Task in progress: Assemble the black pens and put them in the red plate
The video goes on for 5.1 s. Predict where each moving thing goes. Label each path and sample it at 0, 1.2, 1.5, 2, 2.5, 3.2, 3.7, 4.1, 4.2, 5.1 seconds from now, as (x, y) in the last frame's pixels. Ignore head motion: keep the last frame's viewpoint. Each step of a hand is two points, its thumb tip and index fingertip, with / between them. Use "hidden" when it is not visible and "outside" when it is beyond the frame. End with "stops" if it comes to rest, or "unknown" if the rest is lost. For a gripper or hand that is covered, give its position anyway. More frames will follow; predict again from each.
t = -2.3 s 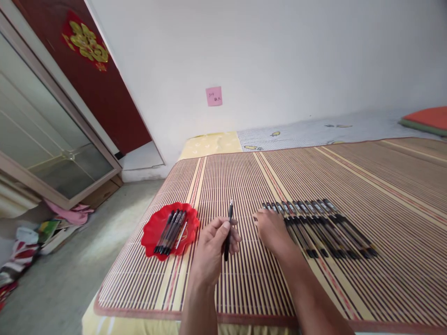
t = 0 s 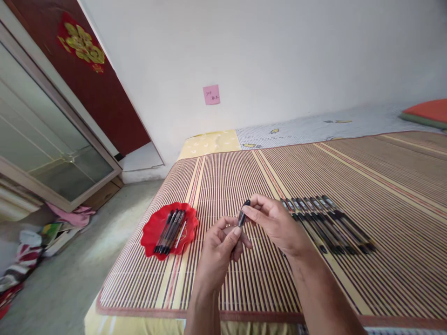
black pen: (237, 231) (162, 234) (164, 233) (162, 232) (162, 232) (162, 232) (162, 232) (162, 232) (162, 232) hidden
black pen barrel: (281, 240) (281, 240) (281, 240) (281, 240) (281, 240) (281, 240) (281, 240) (274, 239) (274, 239) (231, 233)
left hand: (243, 225)/(241, 227) (164, 224)/(165, 227) (168, 224)/(168, 228) (160, 222)/(159, 225) (201, 213)/(198, 234) (204, 213)/(201, 229) (206, 211)/(202, 229) (206, 210)/(202, 230) (206, 210)/(202, 230) (232, 217)/(233, 224)
right hand: (242, 206)/(248, 214) (282, 185)/(277, 183) (289, 185)/(284, 183) (291, 184)/(286, 183) (314, 181)/(305, 177) (280, 227)/(280, 236) (278, 227)/(278, 237) (276, 229)/(276, 238) (275, 230)/(275, 238) (242, 226)/(238, 233)

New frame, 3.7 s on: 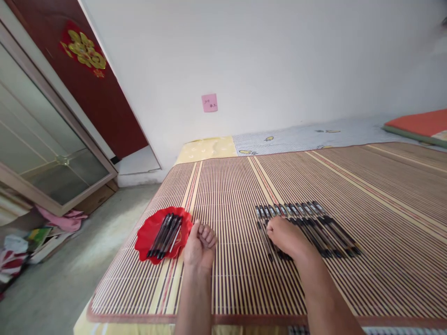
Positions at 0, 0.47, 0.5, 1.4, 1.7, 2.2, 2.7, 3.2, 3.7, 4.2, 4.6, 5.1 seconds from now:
black pen barrel: (271, 241) (267, 243) (266, 243) (223, 236) (219, 235) (217, 236) (219, 235) (227, 235) (230, 235) (237, 237) stops
black ink refill with silver tip: hidden hidden hidden hidden hidden (263, 239) (238, 226) (241, 221) (246, 226) (275, 199) (269, 202) (266, 206)
left hand: (202, 215)/(198, 234) (202, 215)/(198, 234) (202, 215)/(198, 234) (227, 222)/(228, 229) (224, 219)/(227, 224) (223, 219)/(227, 224) (231, 223)/(230, 225) (242, 232)/(236, 232) (239, 227)/(243, 232) (240, 226)/(251, 234) (241, 227)/(251, 234) (242, 227)/(249, 237)
right hand: (272, 232)/(271, 242) (270, 234)/(269, 242) (269, 235)/(268, 243) (237, 231)/(233, 237) (275, 223)/(271, 230) (267, 221)/(266, 229) (245, 224)/(247, 229) (245, 207)/(242, 209) (246, 209)/(245, 210) (293, 185)/(290, 188) (284, 187)/(281, 190) (280, 195)/(275, 191)

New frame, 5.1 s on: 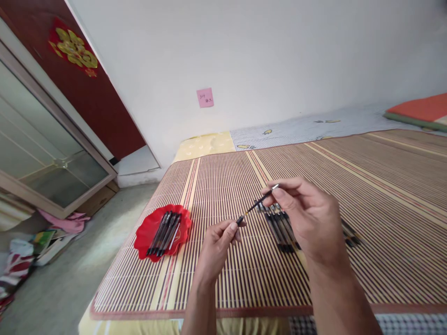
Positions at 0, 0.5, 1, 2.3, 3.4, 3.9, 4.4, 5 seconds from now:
black pen barrel: (234, 231) (238, 235) (237, 237) (241, 240) (239, 237) (215, 230) (215, 231) (224, 233)
black ink refill with silver tip: (261, 199) (253, 207) (245, 210) hidden hidden hidden hidden hidden
clear and black pen cap: (256, 205) (256, 205) (256, 205) (256, 205) (256, 205) (256, 205) (256, 205) (256, 193)
left hand: (239, 222)/(246, 232) (243, 226)/(251, 226) (241, 223)/(252, 225) (247, 224)/(255, 228) (249, 225)/(251, 226) (219, 213)/(221, 215) (220, 214)/(222, 215) (232, 218)/(235, 221)
right hand: (274, 187)/(269, 184) (258, 195)/(254, 194) (250, 202)/(238, 201) (247, 207)/(243, 210) (244, 208)/(246, 214) (268, 209)/(259, 208) (251, 214)/(251, 214) (251, 192)/(254, 193)

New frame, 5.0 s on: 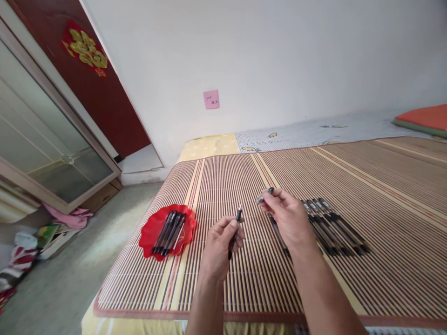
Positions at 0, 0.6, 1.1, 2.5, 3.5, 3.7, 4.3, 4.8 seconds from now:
black pen barrel: (234, 234) (243, 234) (245, 231) (221, 231) (165, 232) stops
clear and black pen cap: (265, 195) (265, 198) (252, 214) (224, 213) hidden hidden hidden hidden
black pen barrel: (280, 238) (280, 238) (280, 238) (280, 238) (280, 238) (280, 238) (280, 237) (263, 235)
left hand: (240, 219)/(242, 223) (251, 224)/(252, 229) (254, 230)/(246, 218) (222, 229)/(217, 226) (166, 213)/(169, 215) (200, 219)/(203, 219) (202, 219)/(203, 217) (213, 216)/(214, 217)
right hand: (260, 194)/(261, 196) (261, 196)/(261, 198) (246, 210)/(252, 216) (233, 215)/(237, 218) (307, 182)/(298, 186) (324, 181)/(314, 180) (288, 227)/(284, 235) (282, 222)/(278, 230)

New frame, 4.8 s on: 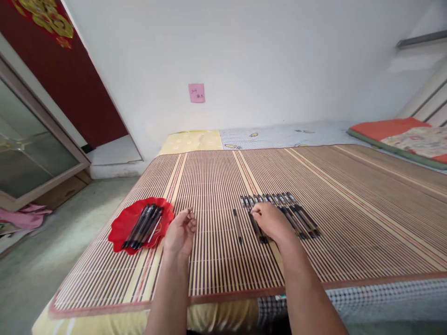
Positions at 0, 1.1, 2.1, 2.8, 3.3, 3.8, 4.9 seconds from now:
black pen barrel: (237, 226) (235, 227) (215, 219) (215, 217) (216, 219) (221, 221) (222, 222)
black ink refill with silver tip: hidden hidden (225, 209) (230, 212) (250, 195) (255, 192) (258, 192)
left hand: (190, 209)/(191, 211) (218, 213)/(215, 219) (222, 210)/(222, 217) (229, 214)/(224, 220) (217, 211)/(228, 210) (225, 217)/(232, 213) (226, 218)/(232, 215)
right hand: (254, 214)/(251, 221) (234, 227)/(236, 228) (218, 207)/(226, 212) (235, 192)/(232, 195) (263, 182)/(259, 182) (271, 178)/(268, 180) (273, 179)/(268, 177)

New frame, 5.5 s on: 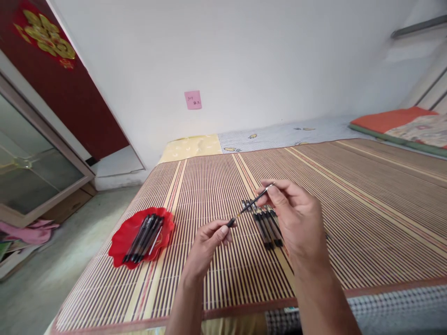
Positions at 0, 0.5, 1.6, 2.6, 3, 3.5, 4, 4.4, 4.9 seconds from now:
black pen barrel: (224, 231) (223, 233) (227, 234) (230, 236) (230, 235) (230, 234) (229, 232) (187, 226) (195, 225)
black ink refill with silver tip: (254, 200) (233, 211) hidden hidden hidden hidden hidden hidden hidden
left hand: (229, 226)/(235, 226) (227, 221)/(236, 227) (231, 220)/(240, 229) (235, 223)/(242, 226) (236, 224)/(242, 225) (236, 223)/(238, 224) (234, 230)/(235, 232) (195, 219)/(193, 220) (199, 218)/(200, 219)
right hand: (267, 186)/(260, 182) (238, 202)/(227, 200) (237, 205)/(230, 204) (237, 203)/(236, 208) (236, 205)/(238, 210) (236, 205)/(234, 208) (234, 203)/(236, 205) (251, 200)/(245, 199) (244, 211)/(238, 209)

